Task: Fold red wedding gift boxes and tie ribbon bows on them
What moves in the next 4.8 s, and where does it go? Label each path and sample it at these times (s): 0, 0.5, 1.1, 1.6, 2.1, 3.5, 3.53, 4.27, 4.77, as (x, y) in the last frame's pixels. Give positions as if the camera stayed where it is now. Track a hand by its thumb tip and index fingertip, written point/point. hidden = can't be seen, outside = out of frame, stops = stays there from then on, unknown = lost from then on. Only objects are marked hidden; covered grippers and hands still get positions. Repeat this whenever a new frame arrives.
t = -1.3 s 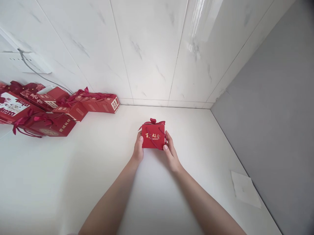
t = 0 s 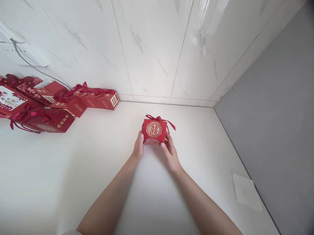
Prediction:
red gift box with gold emblems, cord handles and bow: (154, 131) (155, 133) (161, 131) (161, 131) (161, 129) (153, 134) (153, 134) (149, 142) (148, 145)
left hand: (142, 133)/(149, 128) (136, 137)/(154, 135) (149, 135)/(153, 128) (149, 135)/(154, 129) (148, 135)/(153, 129) (140, 136)/(145, 133) (140, 136)/(145, 133) (125, 133)/(133, 132) (134, 130)/(142, 129)
right hand: (162, 143)/(165, 130) (166, 147)/(167, 130) (168, 139)/(162, 134) (165, 139)/(162, 135) (164, 141)/(168, 131) (161, 145)/(160, 134) (161, 144)/(159, 135) (173, 141)/(173, 139) (176, 140)/(172, 138)

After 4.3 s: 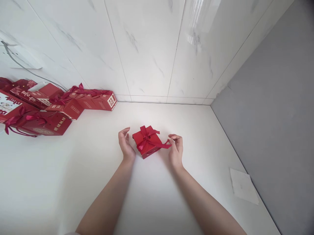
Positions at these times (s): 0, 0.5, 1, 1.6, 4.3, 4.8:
red gift box with gold emblems, cord handles and bow: (147, 142) (147, 144) (148, 154) (154, 176) hidden hidden
left hand: (123, 134)/(130, 132) (131, 130)/(140, 128) (137, 130)/(141, 126) (162, 168)/(153, 140) unknown
right hand: (171, 140)/(170, 138) (174, 138)/(170, 137) (179, 136)/(168, 134) (172, 138)/(165, 138) (163, 147)/(161, 150) (160, 147)/(157, 150)

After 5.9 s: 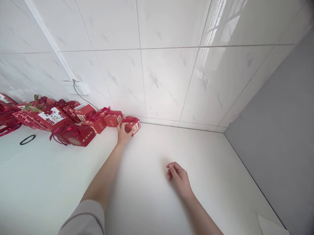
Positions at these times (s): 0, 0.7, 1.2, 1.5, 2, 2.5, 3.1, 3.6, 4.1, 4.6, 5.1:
red gift box with white double-happiness panels and bow: (132, 125) (160, 171) (160, 179) (159, 178) (158, 180) (156, 179) (149, 181) (150, 183) (151, 188) (149, 192) (148, 192)
left hand: (134, 129)/(128, 123) (141, 159)/(148, 155) (148, 175)/(145, 171) (147, 174)/(148, 170) (146, 176)/(145, 175) (144, 170)/(145, 179) (140, 162)/(146, 159) (148, 171)/(142, 172) (152, 184)/(148, 175) (154, 183)/(147, 177) (154, 184)/(150, 176)
right hand: (170, 164)/(167, 170) (176, 166)/(172, 168) (177, 166)/(173, 171) (176, 165)/(173, 171) (176, 181)/(176, 173) (159, 192)/(152, 185) (154, 196)/(149, 200) (158, 202)/(150, 205) (169, 182)/(166, 176) (164, 187)/(164, 185) (163, 187)/(166, 189)

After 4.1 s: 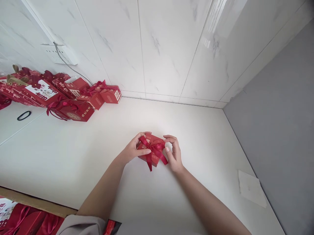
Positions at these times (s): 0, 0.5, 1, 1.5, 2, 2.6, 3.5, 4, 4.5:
left hand: (151, 149)/(147, 143) (153, 148)/(146, 144) (153, 148)/(149, 144) (153, 150)/(150, 142) (153, 149)/(150, 143) (149, 144)/(145, 146) (141, 134)/(143, 138) (141, 133)/(145, 135) (142, 135)/(142, 140)
right hand: (167, 147)/(164, 143) (162, 150)/(162, 149) (161, 151)/(164, 152) (151, 145)/(160, 142) (155, 139)/(154, 133) (160, 136)/(158, 134) (158, 136)/(159, 136) (146, 157)/(146, 163) (150, 181)/(154, 180)

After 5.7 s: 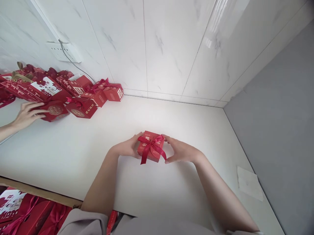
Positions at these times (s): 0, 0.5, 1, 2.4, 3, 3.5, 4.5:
red gift box with white double-happiness panels and bow: (151, 146) (160, 144) (161, 130) (168, 118) (168, 118) (164, 116) (164, 118)
right hand: (166, 162)/(160, 137) (164, 153)/(171, 129) (165, 139)/(174, 119) (179, 123)/(173, 119) (176, 126)/(176, 117) (174, 127)/(174, 117) (174, 127)/(172, 118)

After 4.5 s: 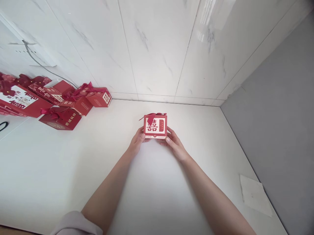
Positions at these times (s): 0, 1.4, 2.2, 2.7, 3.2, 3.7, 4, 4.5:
red gift box with white double-happiness panels and bow: (155, 127) (155, 125) (155, 131) (156, 129) (149, 125) (143, 120) (142, 122) (144, 128)
left hand: (144, 134)/(148, 126) (144, 132)/(148, 128) (144, 138)/(148, 128) (144, 136)/(151, 128) (136, 129)/(146, 125) (129, 126)/(143, 124) (128, 125)/(141, 122) (133, 128)/(141, 127)
right hand: (166, 138)/(165, 126) (164, 139)/(168, 124) (163, 142)/(163, 126) (164, 141)/(167, 125) (166, 142)/(168, 125) (167, 140)/(165, 127) (165, 140)/(165, 128) (162, 142)/(159, 132)

